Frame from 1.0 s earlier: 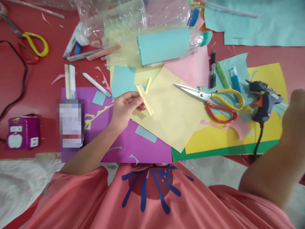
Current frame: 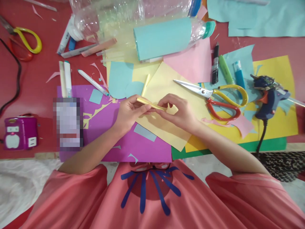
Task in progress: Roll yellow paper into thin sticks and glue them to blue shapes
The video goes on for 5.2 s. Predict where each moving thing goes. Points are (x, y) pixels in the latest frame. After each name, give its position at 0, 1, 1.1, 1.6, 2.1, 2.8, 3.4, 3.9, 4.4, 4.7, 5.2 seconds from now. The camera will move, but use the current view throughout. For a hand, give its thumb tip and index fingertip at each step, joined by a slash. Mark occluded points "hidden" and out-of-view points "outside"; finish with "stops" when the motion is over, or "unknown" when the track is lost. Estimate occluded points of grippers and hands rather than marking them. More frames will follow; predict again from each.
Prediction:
rolled yellow paper stick: (152, 104) (155, 111) (155, 111) (157, 109) stops
left hand: (154, 106)/(148, 106) (154, 114)/(155, 101) (155, 113)/(155, 100) (152, 112)/(152, 110) (153, 112)/(153, 113) (151, 111)/(150, 99) (153, 109)/(152, 109) (153, 110)/(151, 104) (155, 114)/(153, 101) (153, 112)/(150, 97) (153, 113)/(149, 96)
right hand: (158, 110)/(159, 110) (161, 112)/(162, 113) (160, 113)/(161, 113) (163, 111)/(163, 112) (161, 112)/(162, 112) (162, 111)/(161, 104) (162, 111)/(161, 105) (163, 109)/(163, 108) (162, 112)/(162, 112) (162, 112)/(160, 107) (163, 115)/(157, 108)

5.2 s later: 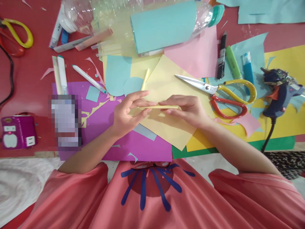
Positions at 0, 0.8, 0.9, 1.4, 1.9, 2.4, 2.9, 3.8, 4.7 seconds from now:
rolled yellow paper stick: (158, 107) (159, 107) (158, 107) (159, 109) (159, 107) (161, 103) (158, 105) (158, 106) (159, 92)
left hand: (152, 112)/(147, 93) (153, 112)/(149, 94) (153, 112)/(149, 93) (153, 113)/(151, 94) (154, 112)/(145, 87) (150, 107)/(140, 85) (153, 109)/(154, 104) (152, 107)/(153, 104) (116, 78)/(125, 88)
right hand: (163, 114)/(156, 106) (164, 112)/(157, 108) (164, 112)/(157, 108) (164, 113)/(158, 111) (164, 109)/(161, 108) (166, 104)/(165, 104) (162, 108)/(164, 106) (162, 109)/(156, 104) (171, 94)/(167, 93)

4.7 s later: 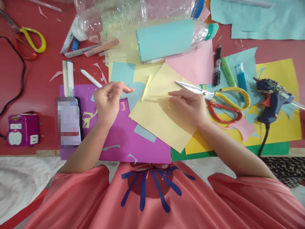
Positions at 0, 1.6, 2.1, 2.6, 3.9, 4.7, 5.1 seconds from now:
dark blue hot glue gun: (273, 97) (273, 97) (273, 97) (297, 93) (189, 97) (187, 101) (187, 101)
light blue U-shaped paper cutout: (123, 74) (158, 108) (152, 112) (154, 112) (145, 116) stops
left hand: (122, 82)/(129, 92) (154, 110)/(157, 107) (154, 107)/(155, 109) (153, 107)/(156, 112) (146, 106)/(132, 112) stops
right hand: (171, 98)/(167, 97) (163, 109)/(170, 112) (261, 103)/(276, 120) (269, 100)/(279, 111) (177, 107)/(178, 112) (174, 110)/(180, 113) (174, 111)/(180, 114)

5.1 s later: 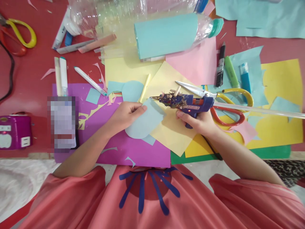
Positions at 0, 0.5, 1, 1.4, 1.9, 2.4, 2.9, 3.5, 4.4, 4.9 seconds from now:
dark blue hot glue gun: (189, 104) (189, 104) (190, 104) (192, 104) (193, 103) (194, 102) (196, 101) (198, 101) (292, 89) (281, 96)
light blue U-shaped paper cutout: (144, 118) (145, 118) (145, 116) (144, 114) (142, 110) (140, 106) (138, 104) stops
left hand: (146, 108)/(131, 114) (146, 107)/(131, 114) (144, 105)/(129, 112) (141, 102)/(127, 110) (138, 99)/(122, 108) (135, 96)/(118, 107) (134, 90)/(115, 106) (130, 89)/(111, 106) (131, 90)/(113, 106) (128, 88)/(117, 104)
right hand: (174, 113)/(180, 116) (175, 113)/(178, 115) (175, 113)/(179, 115) (176, 113)/(179, 115) (177, 112)/(180, 113) (179, 111)/(180, 112) (179, 110)/(187, 115) (179, 110)/(187, 114) (282, 95)/(277, 102) (284, 90)/(279, 102)

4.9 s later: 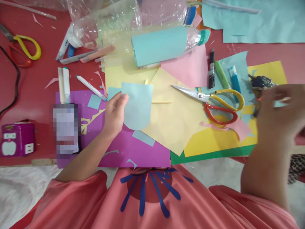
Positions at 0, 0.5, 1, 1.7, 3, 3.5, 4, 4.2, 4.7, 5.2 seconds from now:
rolled yellow paper stick: (160, 102) (160, 94) (158, 94) (152, 102) (152, 113) (152, 113) (151, 113) (151, 115) stops
light blue U-shaped paper cutout: (137, 106) (142, 106) (154, 118) (154, 118) (153, 128) (152, 128) (152, 128) (152, 130) stops
scissors with yellow and red handles: (210, 100) (210, 100) (210, 100) (210, 100) (210, 100) (210, 100) (210, 100) (207, 97) (189, 101) (167, 75)
left hand: (128, 94)/(117, 109) (131, 101)/(131, 103) (149, 112)/(146, 109) (148, 112)/(151, 103) (154, 117)/(152, 113) (153, 116)/(152, 112) (150, 114)/(149, 112) (153, 117)/(151, 115) stops
right hand: (270, 89)/(267, 100) (172, 95)/(171, 98) (172, 98)/(170, 99) (166, 102)/(164, 105) (158, 116)/(159, 107) (157, 114)/(159, 113) (170, 104)/(172, 97) (196, 96)/(199, 95) (176, 98)/(173, 98) (157, 79)/(155, 79)

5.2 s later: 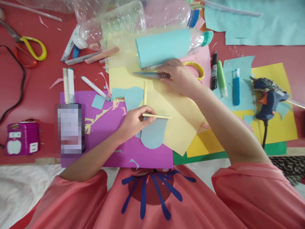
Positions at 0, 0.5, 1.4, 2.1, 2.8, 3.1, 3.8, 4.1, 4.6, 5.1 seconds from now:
light blue U-shaped paper cutout: (153, 132) (154, 129) (157, 130) (158, 130) (159, 129) (159, 129) (158, 130) (159, 131) (158, 130) (159, 128)
left hand: (157, 118)/(155, 117) (156, 115)/(153, 113) (157, 117)/(157, 114) (156, 116)/(156, 113) (155, 116)/(154, 112) (155, 115)/(152, 113) (156, 118)/(158, 112) (155, 120)/(159, 113) (156, 119)/(159, 114) (154, 116)/(156, 111)
right hand: (160, 79)/(158, 80) (160, 116)/(159, 113) (161, 116)/(162, 117) (162, 116)/(160, 116) (165, 115)/(161, 115) (164, 115)/(160, 113) (162, 117)/(159, 114) (163, 117)/(159, 115) (162, 118)/(158, 109) (165, 114)/(160, 112)

